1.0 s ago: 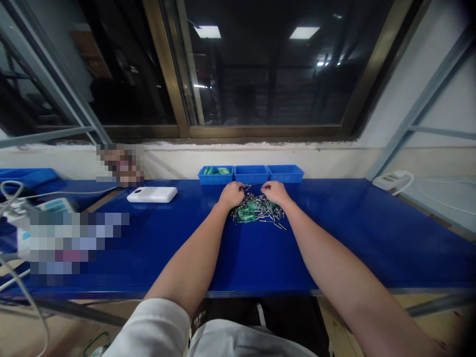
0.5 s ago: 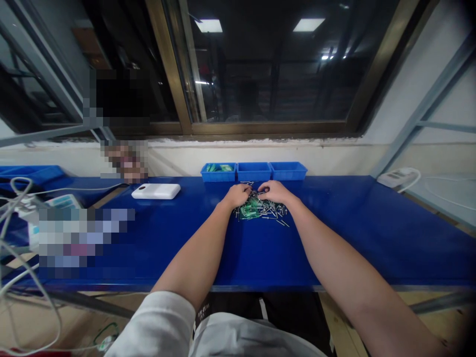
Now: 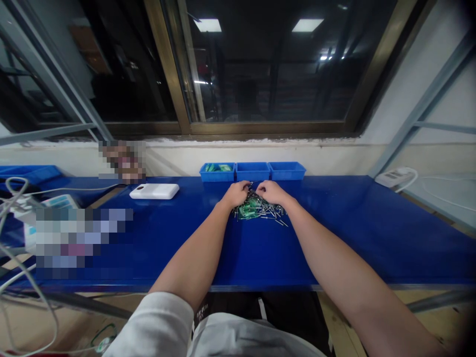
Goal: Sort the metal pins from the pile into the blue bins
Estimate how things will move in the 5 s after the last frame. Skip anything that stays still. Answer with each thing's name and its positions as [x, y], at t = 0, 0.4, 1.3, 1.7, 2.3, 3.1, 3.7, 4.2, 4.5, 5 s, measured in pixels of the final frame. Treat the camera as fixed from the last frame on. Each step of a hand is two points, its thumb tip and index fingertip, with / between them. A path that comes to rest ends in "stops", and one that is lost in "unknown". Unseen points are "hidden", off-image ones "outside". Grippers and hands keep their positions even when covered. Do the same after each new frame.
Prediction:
small bunch of metal pins: hidden [256, 186] [265, 176] hidden hidden hidden hidden hidden hidden hidden
small bunch of metal pins: hidden hidden hidden hidden hidden hidden [258, 183] [259, 182] [266, 176] hidden
right hand: [258, 192]/[257, 194] [258, 182]/[259, 190] [268, 175]/[266, 174] [279, 174]/[279, 164] [259, 190]/[262, 185] [258, 189]/[259, 193] [259, 180]/[261, 186] [262, 175]/[261, 180] [271, 169]/[267, 175] [279, 171]/[275, 171]

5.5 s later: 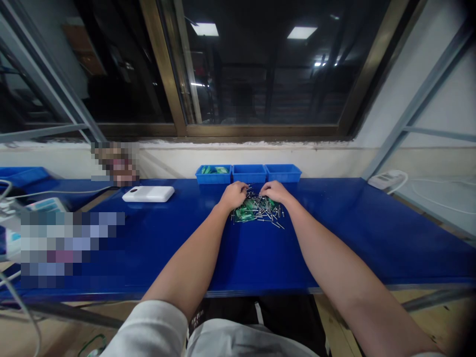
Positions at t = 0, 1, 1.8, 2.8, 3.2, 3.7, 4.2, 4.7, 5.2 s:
small bunch of metal pins: hidden hidden hidden hidden hidden hidden [256, 187] [255, 184] [267, 176]
right hand: [261, 194]/[260, 194] [259, 179]/[259, 187] [257, 183]/[257, 183] [273, 176]/[276, 165] [262, 190]/[264, 190] [257, 195]/[260, 199] [256, 182]/[257, 192] [258, 180]/[257, 183] [270, 172]/[267, 174]

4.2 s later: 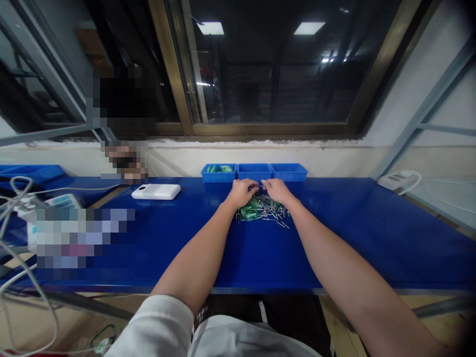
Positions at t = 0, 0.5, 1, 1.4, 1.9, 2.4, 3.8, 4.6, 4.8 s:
small bunch of metal pins: [261, 185] [261, 182] [272, 175] hidden hidden hidden hidden hidden hidden
small bunch of metal pins: hidden hidden hidden hidden hidden hidden [260, 185] [277, 173] hidden
right hand: [261, 181]/[262, 191] [264, 178]/[262, 181] [275, 171]/[273, 173] [293, 165]/[281, 166] [265, 191]/[266, 191] [263, 196]/[265, 199] [260, 184]/[260, 185] [279, 174]/[277, 170] [279, 176]/[282, 165]

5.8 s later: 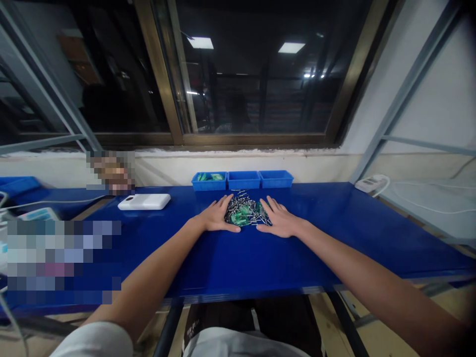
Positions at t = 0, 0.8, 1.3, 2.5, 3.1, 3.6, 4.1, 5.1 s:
small green plastic packet: [240, 216] [244, 200] [244, 203] [245, 198] [249, 188] [246, 189] [234, 178] [214, 177]
left hand: [235, 229]/[232, 195] [251, 208]/[246, 192] [239, 194]/[240, 190] [240, 189]/[241, 190] [240, 194]/[240, 181] [243, 189]/[240, 178] [233, 182]/[229, 177] [241, 197]/[240, 192]
right hand: [261, 229]/[261, 200] [245, 199]/[247, 199] [245, 198]/[249, 197] [245, 194]/[248, 192] [254, 188]/[255, 189] [249, 189]/[252, 183] [255, 183]/[257, 182] [255, 198]/[260, 195]

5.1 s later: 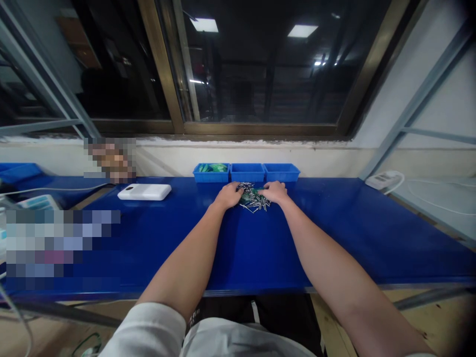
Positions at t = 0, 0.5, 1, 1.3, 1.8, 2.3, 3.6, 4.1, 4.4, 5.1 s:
small green plastic packet: [258, 194] [257, 188] [254, 182] [252, 182] [252, 181] [249, 176] [213, 169] stops
left hand: [244, 190]/[243, 184] [247, 190]/[247, 189] [251, 187]/[251, 190] [248, 185]/[249, 181] [246, 184]/[247, 180] [242, 179]/[244, 177] [225, 179]/[213, 170] [224, 172]/[213, 166] [226, 170]/[216, 166] [241, 191]/[246, 186]
right hand: [259, 192]/[264, 189] [258, 187]/[262, 183] [258, 180]/[261, 177] [258, 184]/[258, 179] [258, 183]/[258, 180] [258, 177]/[259, 177] [256, 179]/[255, 183] [254, 181]/[253, 186] [259, 177]/[258, 182] [248, 191]/[249, 191]

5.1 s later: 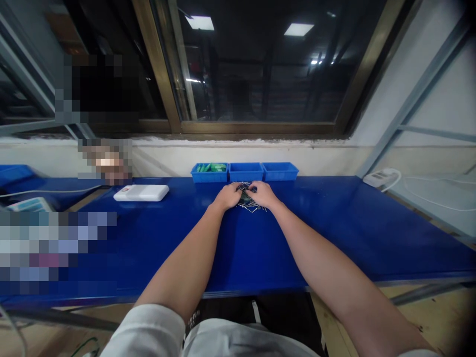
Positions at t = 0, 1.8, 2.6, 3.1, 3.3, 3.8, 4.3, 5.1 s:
small bunch of metal pins: hidden hidden hidden [255, 186] [253, 186] [251, 184] [269, 176] hidden
left hand: [239, 190]/[244, 185] [231, 178]/[233, 177] [242, 187]/[236, 184] [249, 187]/[246, 185] [250, 188]/[250, 192] [245, 187]/[245, 187] [242, 187]/[240, 184] [243, 188]/[237, 186]

